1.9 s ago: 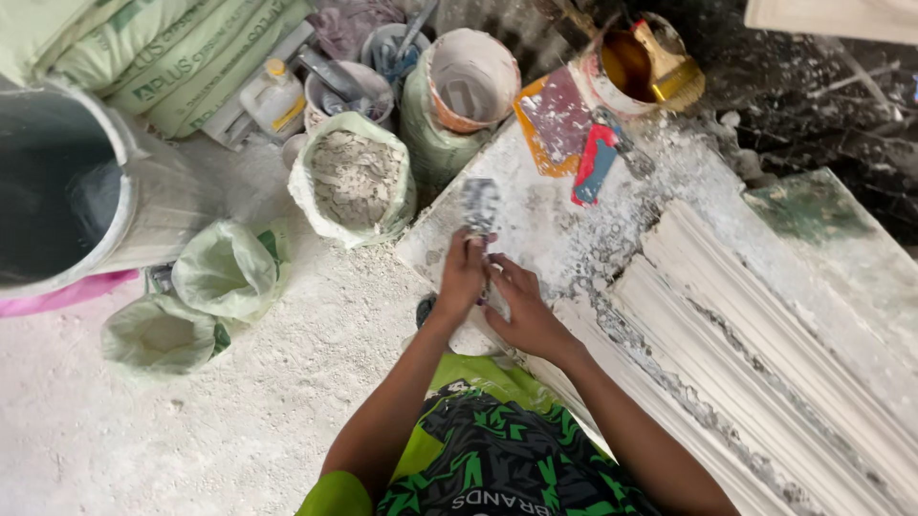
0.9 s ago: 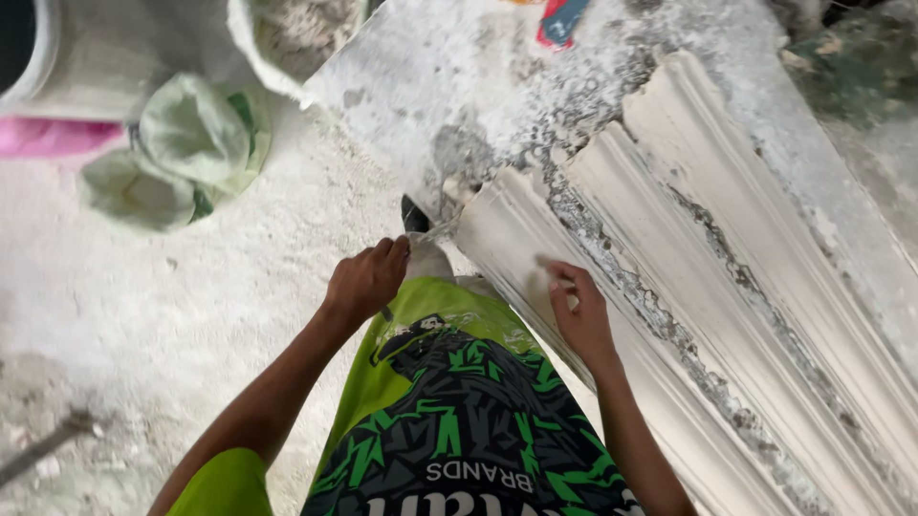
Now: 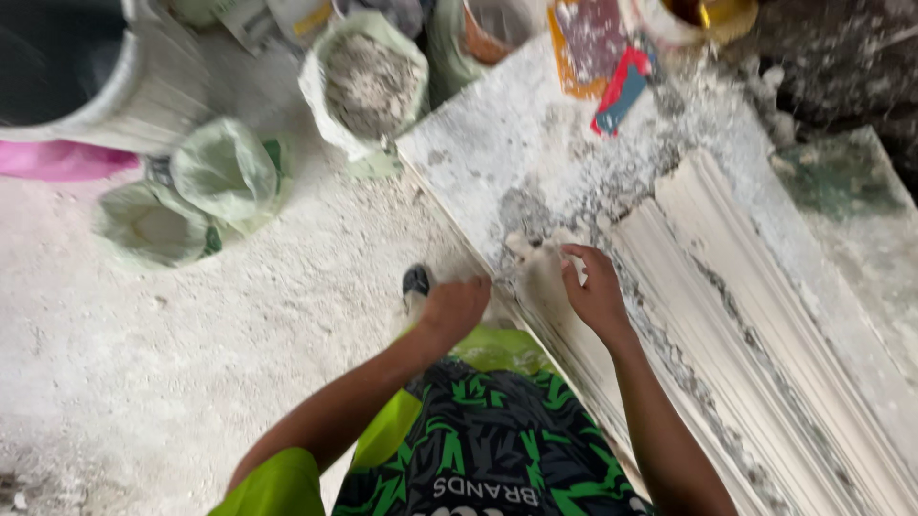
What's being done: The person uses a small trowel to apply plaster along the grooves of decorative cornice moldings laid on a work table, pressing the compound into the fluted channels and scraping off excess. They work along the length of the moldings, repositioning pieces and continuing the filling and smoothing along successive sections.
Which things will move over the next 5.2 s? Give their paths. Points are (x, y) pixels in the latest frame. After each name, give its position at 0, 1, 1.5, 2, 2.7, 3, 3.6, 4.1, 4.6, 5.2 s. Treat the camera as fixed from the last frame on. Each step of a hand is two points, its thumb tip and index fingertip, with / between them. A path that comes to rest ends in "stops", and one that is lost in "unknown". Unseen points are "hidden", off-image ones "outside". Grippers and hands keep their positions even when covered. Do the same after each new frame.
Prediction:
small metal trowel with purple handle: (495, 291) hidden hidden hidden (487, 254) (490, 255) (467, 249) (476, 246) (487, 253) (496, 249)
left hand: (472, 303)/(478, 282) (476, 279)/(471, 270) (477, 273)/(470, 265) (479, 278)/(471, 269) (489, 271)/(467, 266) (486, 270)/(467, 263) (446, 287)/(454, 256) (461, 275)/(467, 256) (462, 287)/(475, 258) (467, 285)/(485, 254)
right hand: (564, 265)/(564, 250) (499, 208)/(510, 201) (498, 208)/(509, 202) (507, 207)/(514, 203) (514, 202)/(515, 192) (511, 202)/(512, 192) (500, 209)/(513, 201) (504, 207)/(510, 198) (514, 217)/(515, 212) (516, 215)/(519, 212)

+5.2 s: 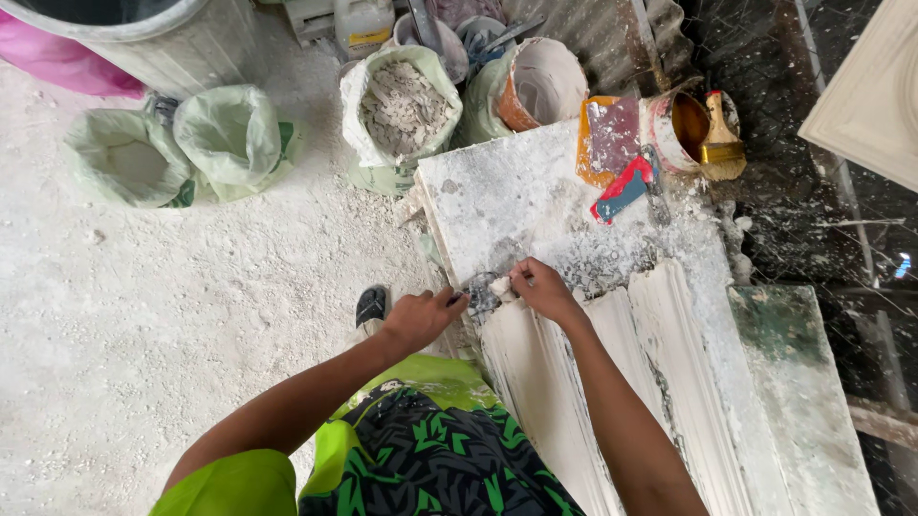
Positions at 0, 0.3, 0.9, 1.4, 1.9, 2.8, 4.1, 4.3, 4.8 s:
small metal trowel with purple handle: (475, 294) (458, 255) (512, 259) (518, 279) (507, 244) (493, 234) (482, 270) (476, 297) (478, 320)
small white lump of plaster: (501, 287) (503, 289) hidden hidden hidden hidden (503, 227) stops
left hand: (436, 319)/(463, 296) (446, 284)/(434, 268) (507, 286)/(492, 283) (502, 302)/(494, 279) (506, 277)/(491, 268) (502, 266)/(484, 258) (467, 297)/(458, 274) (452, 316)/(455, 296) (437, 334)/(453, 315)
right hand: (504, 268)/(507, 267) (512, 283)/(514, 279) (512, 275)/(516, 277) (500, 275)/(502, 266) (499, 292)/(509, 275) (497, 283)/(499, 275) (523, 303)/(524, 288) (516, 303)/(521, 302) (522, 300)/(521, 292)

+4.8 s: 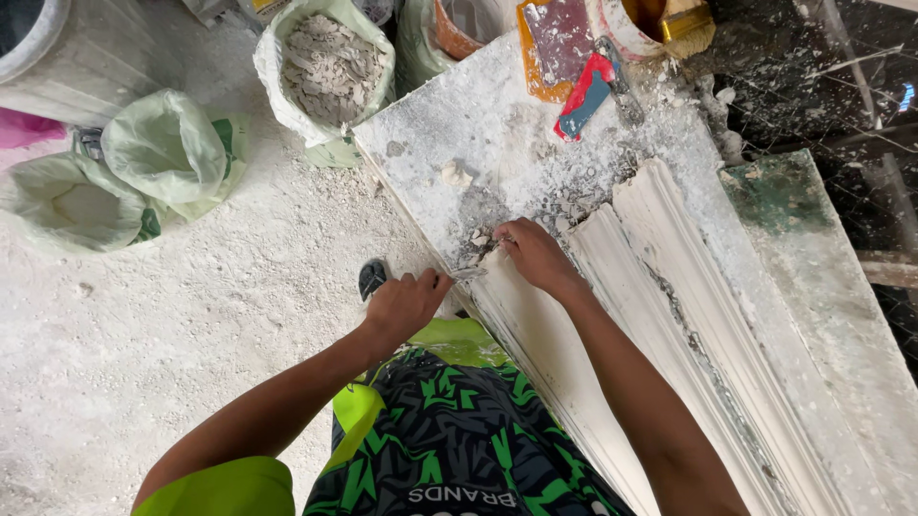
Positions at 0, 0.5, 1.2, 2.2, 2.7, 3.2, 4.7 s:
small metal trowel with purple handle: (462, 275) (470, 269) (473, 267) (481, 257) (486, 260) (470, 261) (485, 267)
left hand: (425, 300)/(436, 277) (435, 297)/(448, 273) (446, 287)/(451, 270) (454, 284)/(457, 272) (465, 292)/(468, 279) (453, 280)/(450, 268) (454, 284)/(458, 270)
right hand: (501, 243)/(498, 234) (500, 246)/(500, 235) (496, 241)/(496, 235) (500, 247)/(501, 237) (500, 245)/(501, 241) (502, 247)/(498, 236) (504, 290)/(500, 280)

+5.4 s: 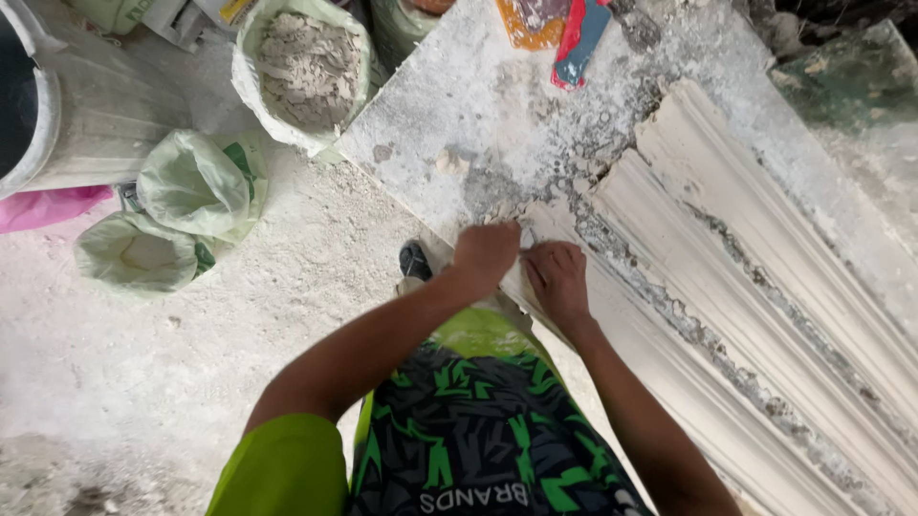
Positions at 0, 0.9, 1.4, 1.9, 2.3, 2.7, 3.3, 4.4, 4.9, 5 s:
small metal trowel with purple handle: (522, 229) (501, 225) (453, 249) (475, 269) (484, 267) (490, 257) (495, 253) (472, 241) (503, 216) (505, 213)
left hand: (500, 252)/(500, 242) (523, 211)/(516, 197) (424, 281)/(438, 256) (449, 298)/(446, 275) (454, 302)/(461, 271) (463, 296)/(468, 264) (470, 288)/(475, 259) (448, 283)/(453, 247) (478, 254)/(492, 229) (475, 250)/(490, 225)
right hand: (526, 264)/(526, 256) (518, 264)/(527, 257) (525, 268)/(538, 259) (509, 239)/(514, 243) (510, 243)/(511, 236) (506, 242)/(519, 232) (506, 239)/(532, 233) (513, 224)/(516, 217) (533, 257)/(531, 247) (530, 259)/(529, 247)

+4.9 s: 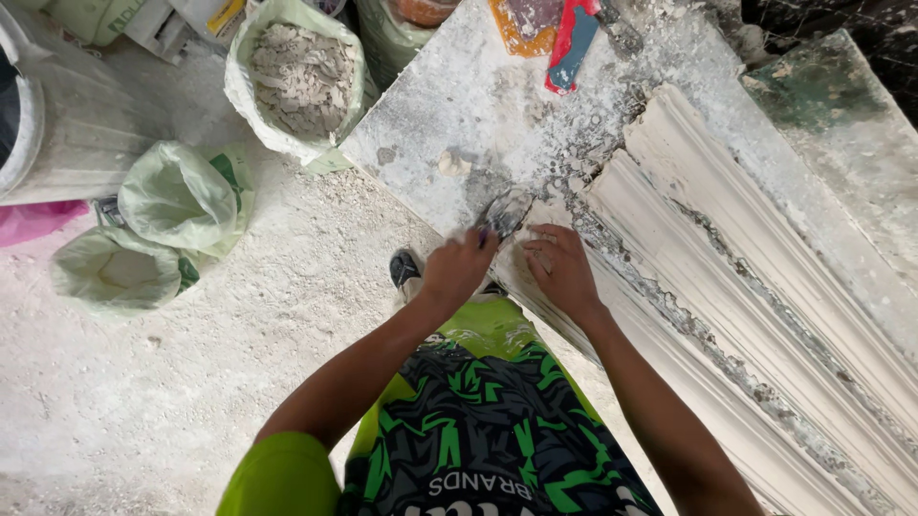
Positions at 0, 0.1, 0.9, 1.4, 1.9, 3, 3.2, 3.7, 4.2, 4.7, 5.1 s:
small metal trowel with purple handle: (499, 218) (500, 215) (442, 221) (431, 220) (400, 217) (370, 231) (368, 231) (419, 217) (410, 243) (426, 256) (548, 308)
left hand: (475, 256)/(489, 231) (473, 252)/(486, 227) (431, 261)/(438, 230) (433, 259)/(419, 231) (407, 253)/(382, 230) (381, 258)/(355, 239) (372, 250)/(360, 240) (438, 222)/(432, 210) (408, 250)/(408, 242) (427, 288)/(409, 254) (547, 332)/(544, 316)
right hand: (529, 257)/(527, 247) (527, 259)/(525, 248) (523, 263)/(520, 247) (536, 190)/(545, 167) (519, 179)/(517, 158) (347, 115)/(354, 75) (374, 115)/(381, 116) (572, 209)/(570, 194) (539, 323)/(547, 285) (596, 410)/(587, 397) (569, 389)/(582, 337)

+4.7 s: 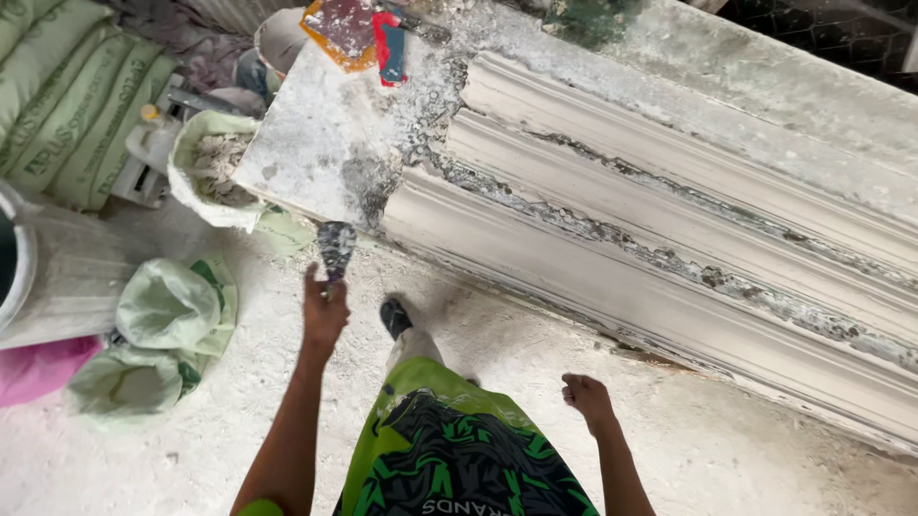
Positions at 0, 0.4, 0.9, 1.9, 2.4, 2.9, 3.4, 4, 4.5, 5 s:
small metal trowel with purple handle: (334, 255) (463, 270) (495, 209) (439, 184) (444, 182) (449, 184) (442, 175) (451, 176) (455, 173) (463, 166)
left hand: (343, 282)/(320, 259) (469, 291)/(465, 281) (493, 236)/(493, 237) (434, 210)/(432, 201) (433, 215)/(429, 202) (447, 221)/(439, 203) (430, 209)/(425, 194) (441, 207)/(436, 198) (447, 195)/(444, 194) (452, 183)/(448, 184)
right hand: (564, 364)/(559, 359) (490, 325)/(498, 282) (495, 277)/(505, 225) (443, 159)/(452, 160) (460, 154)/(459, 164) (457, 144)/(468, 174) (457, 146)/(459, 164) (471, 160)/(478, 157) stops

